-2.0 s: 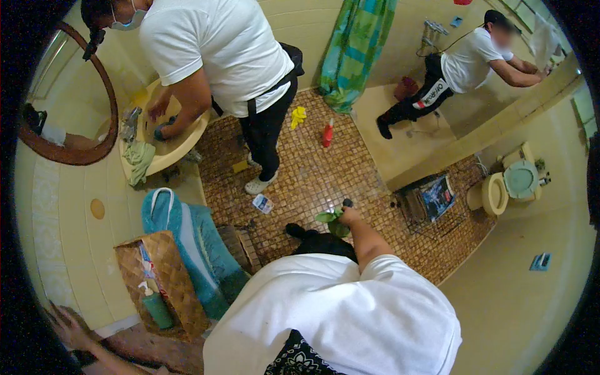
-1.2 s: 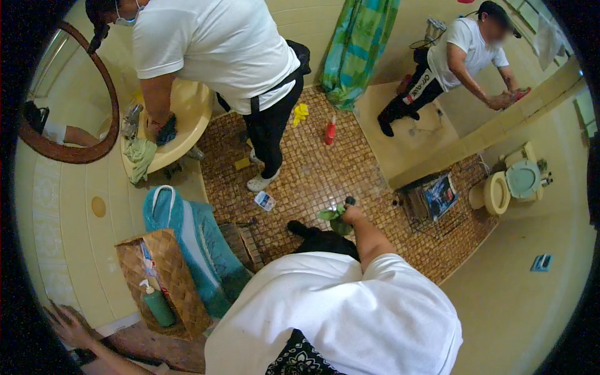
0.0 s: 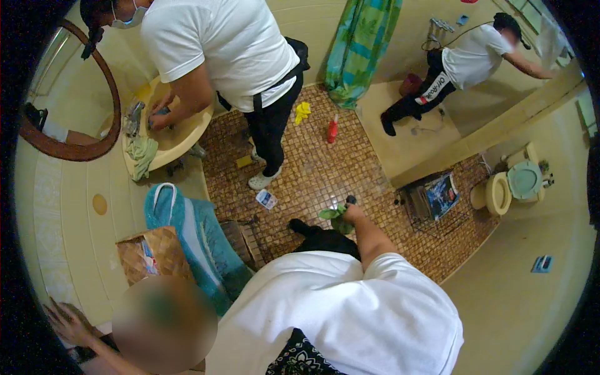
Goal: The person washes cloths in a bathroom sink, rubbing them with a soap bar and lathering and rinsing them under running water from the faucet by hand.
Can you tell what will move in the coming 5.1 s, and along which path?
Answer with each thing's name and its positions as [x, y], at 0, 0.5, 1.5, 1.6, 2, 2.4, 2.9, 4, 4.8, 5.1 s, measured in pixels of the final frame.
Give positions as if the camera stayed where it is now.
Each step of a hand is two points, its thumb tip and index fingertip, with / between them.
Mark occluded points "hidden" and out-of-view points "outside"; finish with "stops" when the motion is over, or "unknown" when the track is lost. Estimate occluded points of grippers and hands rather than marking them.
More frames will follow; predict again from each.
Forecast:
black cloth: [351, 200] [351, 199] [351, 200] [352, 200] [353, 201] [354, 201] [352, 200] [351, 199] [353, 200] [354, 182]
dark green cloth: [337, 218] [337, 218] [337, 218] [338, 218] [339, 219] [340, 219] [339, 219] [338, 219] [339, 217] [341, 203]
right hand: [344, 215]/[346, 207] [343, 214]/[345, 206] [343, 214]/[346, 205] [343, 215]/[346, 206] [346, 216]/[348, 207] [346, 216]/[347, 208] [343, 215]/[347, 207] [343, 215]/[346, 208] [346, 215]/[348, 205] [346, 197]/[349, 188]

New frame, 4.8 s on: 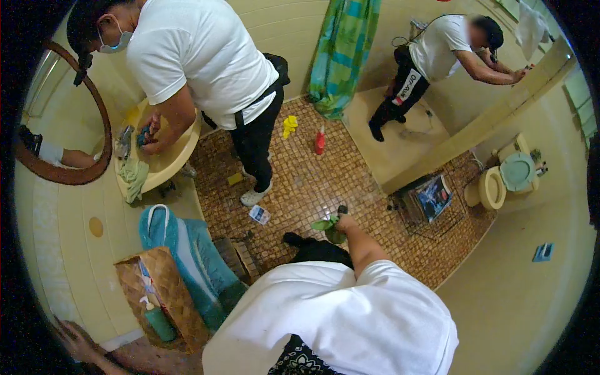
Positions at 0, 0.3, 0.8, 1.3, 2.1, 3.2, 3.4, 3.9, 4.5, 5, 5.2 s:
black cloth: [342, 210] [342, 193] [319, 165] [319, 171] [320, 170] [331, 205] [336, 204] [331, 204] stops
dark green cloth: [330, 228] [330, 214] [312, 189] [313, 194] [315, 193] [321, 226] [326, 222] [321, 224] stops
right hand: [336, 226]/[338, 216] [335, 208]/[337, 199] [322, 183]/[318, 172] [322, 188]/[319, 179] [323, 185]/[322, 179] [328, 221]/[328, 211] stops

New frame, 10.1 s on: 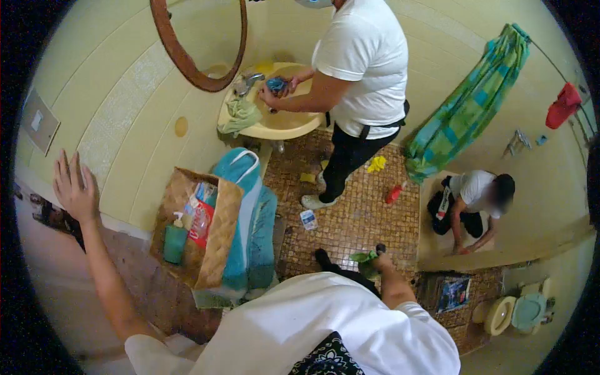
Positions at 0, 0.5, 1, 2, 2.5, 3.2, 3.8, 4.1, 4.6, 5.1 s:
black cloth: [381, 248] [375, 245] [372, 242] [369, 244] [341, 225] [281, 109] stops
dark green cloth: [366, 262] [361, 259] [359, 258] [357, 258] [333, 242] [269, 116] stops
left hand: [79, 166]/[73, 150] [79, 166]/[74, 151] [79, 166]/[75, 152] [83, 168]/[77, 153] [82, 165]/[78, 151] [83, 161]/[80, 145] [82, 170]/[75, 160] [87, 154]/[81, 141] [91, 151]/[82, 135] [244, 90]/[237, 87]
right hand: [373, 259]/[380, 253] [366, 259]/[372, 249] [364, 255]/[368, 249] [359, 257]/[364, 248] [336, 238]/[337, 225] [284, 119]/[284, 103] [293, 105]/[296, 103] [264, 81]/[268, 76] [236, 85]/[237, 82] [252, 67]/[251, 67]

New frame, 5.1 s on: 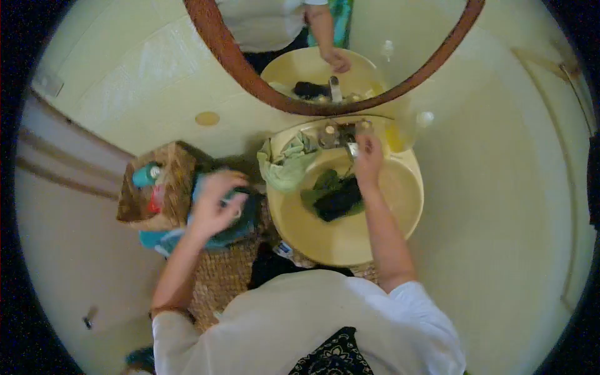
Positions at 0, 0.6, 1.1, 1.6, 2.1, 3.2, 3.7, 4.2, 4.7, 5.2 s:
black cloth: [338, 200] [338, 200] [338, 200] [338, 200] [358, 170] [347, 185] [337, 196] [335, 191] stops
clear bottle of yellow liquid: [406, 132] [406, 132] [406, 132] [408, 138] [426, 167] [401, 152] [403, 131] stops
left hand: [238, 195]/[238, 180] [341, 162]/[336, 147] [334, 141]/[335, 125] [351, 171]/[346, 147] [360, 164]/[352, 168] [353, 182]/[347, 167] [340, 187]/[340, 183] [191, 183]/[191, 176] [166, 183]/[162, 184] [159, 178]/[157, 177]
right hand: [354, 141]/[355, 138] [352, 172]/[352, 178] [387, 145]/[403, 141] [405, 147]/[414, 132] [446, 164]/[435, 148] [431, 158]/[425, 136] [390, 140]/[402, 129] [386, 146]/[405, 134] [368, 175]/[379, 168] [347, 181]/[349, 177]

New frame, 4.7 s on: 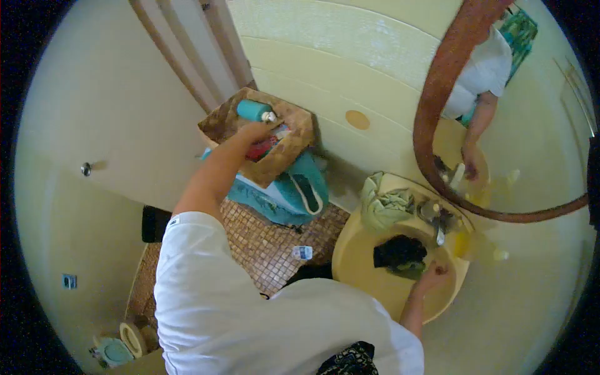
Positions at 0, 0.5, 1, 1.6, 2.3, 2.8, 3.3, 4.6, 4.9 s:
black cloth: [399, 252] [399, 252] [399, 252] [410, 250] [400, 257] [406, 263] [415, 262] [417, 256] [405, 254]
beige soap bar: [274, 124] [275, 119] [279, 116] [412, 263] [424, 261] [428, 263] [441, 261] hidden hidden
left hand: [268, 134]/[263, 131] [268, 126]/[266, 124] [267, 121]/[267, 125] [407, 268]/[416, 255] [411, 255]/[416, 247] [424, 253]/[429, 250] [433, 271]/[434, 270] [437, 251]/[440, 257] [427, 245]/[433, 248]
right hand: [435, 261]/[445, 262] [413, 252]/[416, 250] [425, 247]/[418, 245] [424, 253]/[424, 252] [419, 260]/[423, 256] [419, 260]/[423, 254] [433, 258]/[437, 251] [436, 260]/[434, 259] [426, 246]/[431, 241]

